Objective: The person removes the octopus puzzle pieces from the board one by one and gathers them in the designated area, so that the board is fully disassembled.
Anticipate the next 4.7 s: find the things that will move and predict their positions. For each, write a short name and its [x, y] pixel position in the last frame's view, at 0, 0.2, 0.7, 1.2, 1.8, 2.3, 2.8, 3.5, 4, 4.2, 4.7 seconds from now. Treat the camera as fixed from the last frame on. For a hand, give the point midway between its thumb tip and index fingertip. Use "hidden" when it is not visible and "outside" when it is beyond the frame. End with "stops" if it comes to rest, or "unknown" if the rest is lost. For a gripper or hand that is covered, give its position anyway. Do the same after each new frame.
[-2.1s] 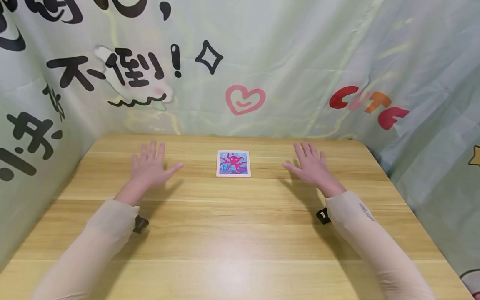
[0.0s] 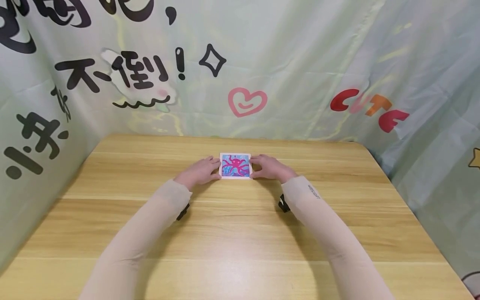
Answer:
octopus puzzle board: [235, 166] [236, 170] [235, 185] [232, 200] stops
light blue corner puzzle piece: [227, 158] [227, 158] [227, 158] [227, 158] [227, 158] [227, 158] [220, 192] [220, 191] [220, 191] [225, 186] [256, 178]
left hand: [225, 170] [225, 174] [223, 190] [222, 198] stops
right hand: [253, 169] [253, 172] [253, 189] [252, 205] [244, 197] [225, 193] [225, 194] [227, 189] [229, 186] [234, 183] [264, 174]

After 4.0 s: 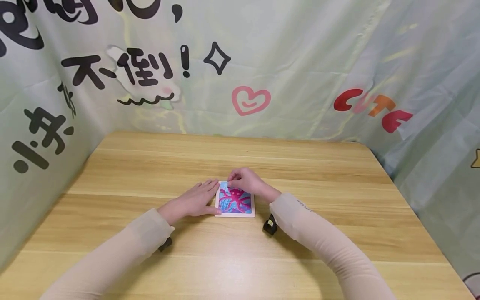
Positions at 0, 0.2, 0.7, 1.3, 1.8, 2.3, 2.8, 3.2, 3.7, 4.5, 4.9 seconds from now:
light blue corner puzzle piece: [225, 187] [230, 182] [260, 176] [274, 179] stops
right hand: [232, 184] [237, 181] [267, 173] [280, 176] [281, 177] [273, 174] [246, 184] [236, 190] [235, 193] [238, 187] [241, 185]

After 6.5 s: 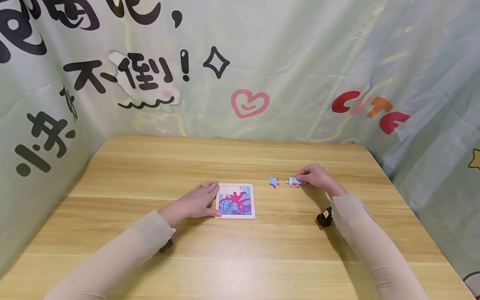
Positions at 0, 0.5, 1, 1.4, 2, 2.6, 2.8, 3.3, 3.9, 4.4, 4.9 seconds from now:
blue and pink corner puzzle piece: [245, 191] [245, 191] [245, 191] [245, 191] [245, 191] [245, 191] [245, 191] [245, 189] [245, 190] [272, 176] [310, 179]
right hand: [301, 179] [301, 179] [296, 175] [272, 175] [250, 191] [246, 196] [245, 197] [246, 193] [250, 188] [279, 172] [318, 175]

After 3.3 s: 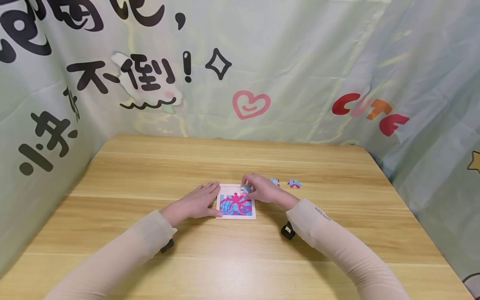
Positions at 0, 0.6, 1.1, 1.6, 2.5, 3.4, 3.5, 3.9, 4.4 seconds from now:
blue and pink corner puzzle piece: [246, 190] [246, 191] [273, 176] [311, 179] [319, 185] stops
right hand: [247, 194] [251, 188] [280, 173] [318, 176] [325, 182] [287, 168] [279, 170] [248, 187] [233, 200]

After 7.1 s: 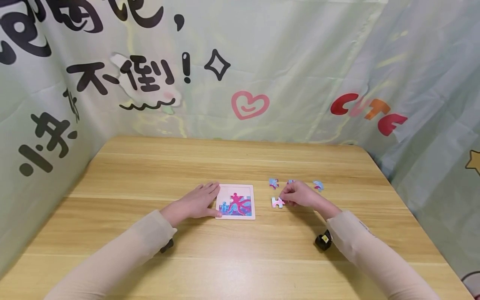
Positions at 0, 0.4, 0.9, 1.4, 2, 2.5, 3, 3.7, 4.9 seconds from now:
mostly pink puzzle piece: [235, 200] [235, 200] [235, 200] [235, 200] [235, 199] [235, 200] [236, 198] [238, 196] [300, 202]
right hand: [285, 200] [286, 200] [267, 194] [244, 199] [242, 201] [243, 199] [242, 198] [244, 196] [307, 199]

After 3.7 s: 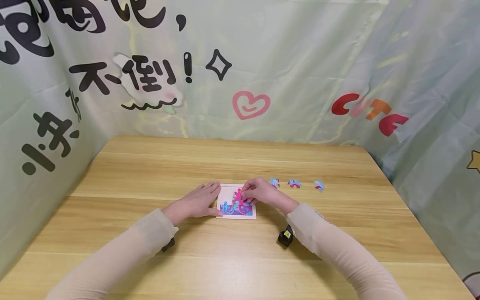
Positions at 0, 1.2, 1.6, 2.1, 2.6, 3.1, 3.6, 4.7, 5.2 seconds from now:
mostly pink puzzle piece: [239, 196] [301, 201] stops
right hand: [246, 196] [308, 199] [308, 199] [303, 193] [269, 192] [253, 201] [252, 203] [252, 205] [255, 198]

